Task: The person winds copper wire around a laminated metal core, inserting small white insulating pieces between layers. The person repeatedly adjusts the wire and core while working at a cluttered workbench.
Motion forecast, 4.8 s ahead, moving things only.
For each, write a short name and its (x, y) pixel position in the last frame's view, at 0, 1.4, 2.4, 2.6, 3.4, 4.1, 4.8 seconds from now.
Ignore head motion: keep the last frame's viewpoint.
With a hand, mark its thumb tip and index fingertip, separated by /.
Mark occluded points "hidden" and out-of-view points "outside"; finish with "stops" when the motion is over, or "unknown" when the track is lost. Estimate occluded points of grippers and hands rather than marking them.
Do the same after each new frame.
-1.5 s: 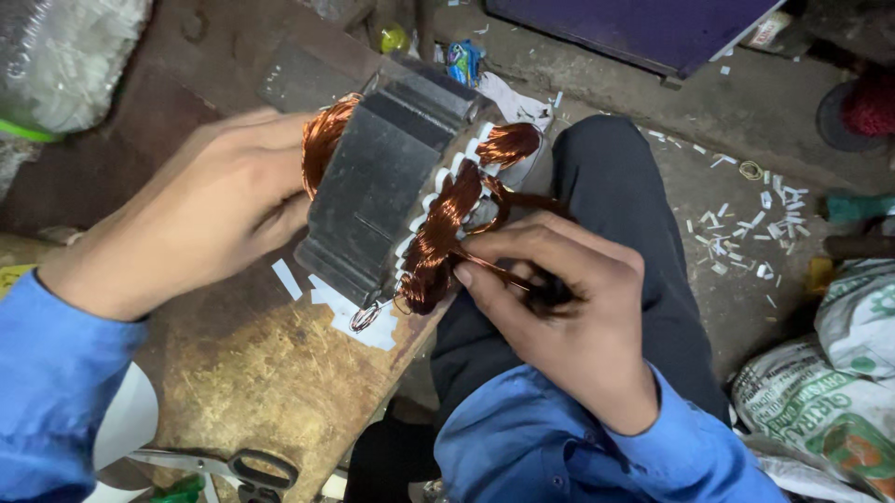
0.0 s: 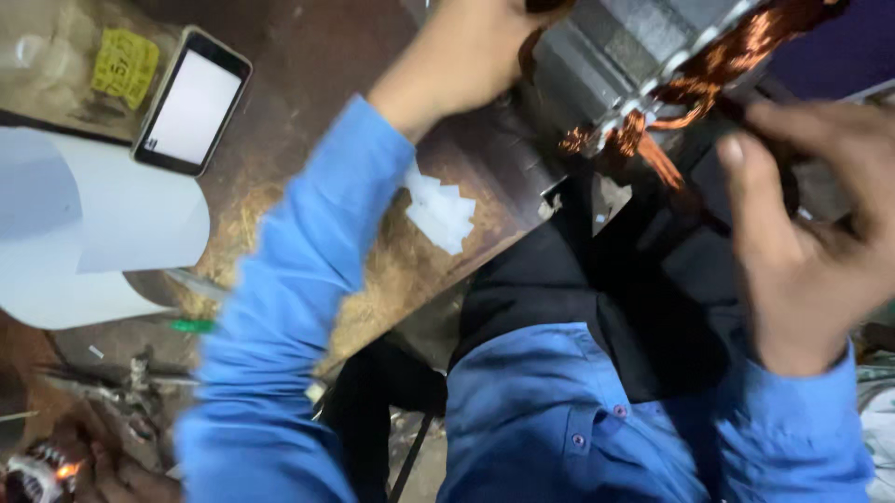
laminated metal stator core with copper windings: hidden (727, 14) (702, 5) (704, 1) (666, 14) (644, 22) outside
loose copper wire coil: (692, 189) (718, 187) (728, 174) (746, 198) (747, 191) (684, 164) (714, 166)
right hand: (722, 166)/(738, 148) (686, 214)/(702, 187) (709, 222)/(720, 198) (747, 230)/(746, 216) (769, 275)/(800, 194) (806, 285)/(744, 248) (773, 193)/(773, 118)

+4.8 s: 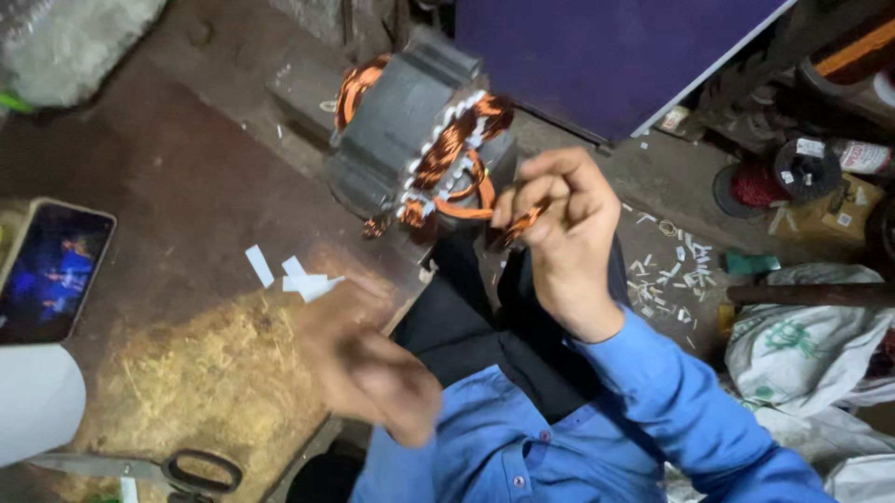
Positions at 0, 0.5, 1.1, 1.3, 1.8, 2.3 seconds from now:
laminated metal stator core with copper windings: (408, 129) (408, 129) (408, 129) (435, 116) (436, 124) (447, 138)
loose copper wire coil: (503, 217) (543, 202) (530, 165) (532, 137) (557, 162) hidden
left hand: (397, 346)/(374, 264) (548, 193)/(565, 188) (320, 136)/(346, 125) (409, 106)/(429, 96) (446, 98)/(430, 85) (424, 132)/(437, 110)
right hand: (536, 228)/(532, 177) (550, 181)/(540, 168) (519, 167)/(568, 113) (515, 138)/(568, 70) (488, 167)/(525, 109) (521, 179)/(527, 161)

